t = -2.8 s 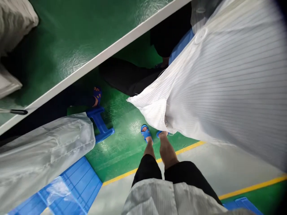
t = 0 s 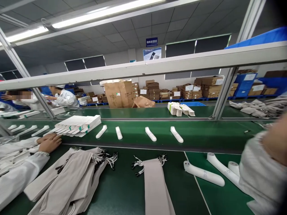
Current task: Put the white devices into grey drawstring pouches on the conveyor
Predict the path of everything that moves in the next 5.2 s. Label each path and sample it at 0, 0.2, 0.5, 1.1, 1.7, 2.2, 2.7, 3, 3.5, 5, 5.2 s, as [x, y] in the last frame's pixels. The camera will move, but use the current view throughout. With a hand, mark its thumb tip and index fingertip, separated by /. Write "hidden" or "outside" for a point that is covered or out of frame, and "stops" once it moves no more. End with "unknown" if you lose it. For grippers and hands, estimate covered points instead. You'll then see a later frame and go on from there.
white handheld device: [177, 134] [177, 134] [176, 130] [157, 141] hidden hidden hidden hidden hidden hidden hidden
white handheld device: [151, 134] [151, 134] [151, 134] [151, 134] [151, 134] [170, 131] [157, 144] [145, 154] hidden hidden hidden
white handheld device: [119, 133] [119, 133] [119, 133] [119, 133] [119, 133] [119, 133] [119, 133] [119, 133] [119, 133] [152, 147] hidden
grey drawstring pouch: [155, 186] [155, 186] [154, 179] [155, 178] [160, 142] [212, 123] stops
grey drawstring pouch: hidden hidden hidden hidden [152, 172] [154, 174] [152, 171] [142, 167] [163, 141] [185, 122] [185, 122]
grey drawstring pouch: hidden hidden hidden hidden hidden hidden hidden hidden [153, 178] [155, 186] [149, 180]

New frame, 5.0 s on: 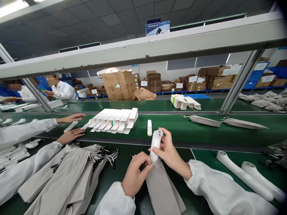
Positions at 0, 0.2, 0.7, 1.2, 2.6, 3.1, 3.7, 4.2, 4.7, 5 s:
white handheld device: [149, 127] [149, 127] [149, 127] [157, 124] hidden hidden hidden hidden hidden hidden
white handheld device: [203, 168] [203, 168] [203, 168] [203, 168] [203, 168] [202, 164] [177, 139] hidden hidden hidden
white handheld device: [242, 175] [242, 175] [242, 175] [242, 175] [242, 175] [242, 175] [242, 175] [242, 175] [242, 175] [226, 154]
grey drawstring pouch: [161, 190] [154, 184] [180, 129] [179, 124] hidden hidden hidden hidden hidden hidden
grey drawstring pouch: hidden hidden [152, 183] [154, 182] [200, 137] [241, 126] stops
grey drawstring pouch: hidden hidden hidden hidden [169, 168] [165, 174] [159, 183] [163, 173] [224, 121] [217, 122]
grey drawstring pouch: hidden hidden hidden hidden hidden hidden hidden [152, 194] [153, 175] [153, 175]
left hand: [150, 163]/[149, 167] [147, 156]/[144, 160] [140, 161]/[142, 158] [138, 169]/[142, 171] [154, 153]/[149, 150] unknown
right hand: [153, 147]/[158, 131] [153, 149]/[149, 157] [179, 105]/[176, 104] [159, 128]/[159, 122] [213, 105]/[216, 102] [195, 170]/[190, 156] [174, 131]/[180, 115] [185, 145]/[187, 146] [218, 116]/[220, 101] [221, 158]/[219, 153]

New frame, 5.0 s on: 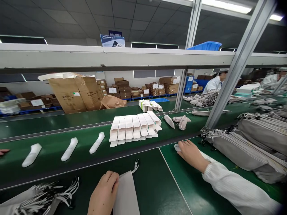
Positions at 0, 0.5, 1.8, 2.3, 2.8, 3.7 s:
white handheld device: [178, 148] [135, 155] hidden hidden hidden hidden
white handheld device: [211, 159] [211, 159] [223, 155] [222, 166] hidden hidden
grey drawstring pouch: [126, 194] [131, 214] [189, 117] [189, 117] [189, 117] hidden
grey drawstring pouch: hidden hidden hidden hidden [138, 205] [137, 159]
left hand: [117, 180]/[119, 184] [125, 188]/[123, 198] unknown
right hand: [180, 150]/[178, 146] [136, 147]/[139, 130] [192, 152]/[191, 149] [220, 176]/[203, 155] unknown

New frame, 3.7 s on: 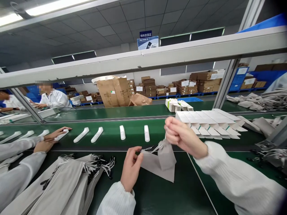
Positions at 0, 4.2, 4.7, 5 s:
bundle of grey drawstring pouches: [276, 160] outside outside outside
right hand: [168, 124]/[169, 128] outside outside outside

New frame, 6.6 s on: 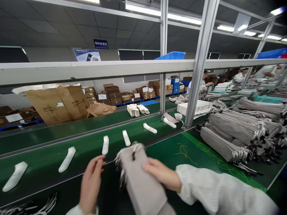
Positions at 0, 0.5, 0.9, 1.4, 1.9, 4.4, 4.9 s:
white handheld device: [170, 122] [167, 119] [155, 128] [145, 138] [136, 184] stops
white handheld device: [150, 128] [150, 128] [147, 122] [130, 136] [107, 183] stops
white handheld device: [126, 138] [126, 138] [126, 138] [126, 138] [136, 133] hidden hidden
white handheld device: [105, 145] [105, 145] [105, 145] [105, 145] [105, 145] [101, 152] hidden
bundle of grey drawstring pouches: [143, 182] [108, 198] stops
right hand: [142, 167]/[137, 166] [162, 120]/[164, 119] [152, 124]/[154, 123] [147, 141]/[147, 137] [141, 140]/[143, 138] [116, 139]/[123, 125] unknown

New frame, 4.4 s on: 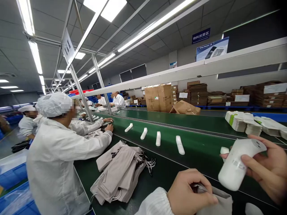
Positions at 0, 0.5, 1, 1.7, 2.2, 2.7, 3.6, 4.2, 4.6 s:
white handheld device: [180, 145] [180, 145] [180, 145] [180, 145] [180, 145] [180, 145] [238, 156] [236, 160] hidden
grey drawstring pouch: [217, 202] [224, 204] outside stops
grey drawstring pouch: hidden hidden outside [221, 203] [217, 209] outside outside stops
grey drawstring pouch: hidden hidden hidden hidden hidden hidden [206, 212] outside outside
left hand: [225, 207]/[213, 197] [197, 174]/[189, 173] [194, 187]/[196, 186] [228, 207]/[216, 201] unknown

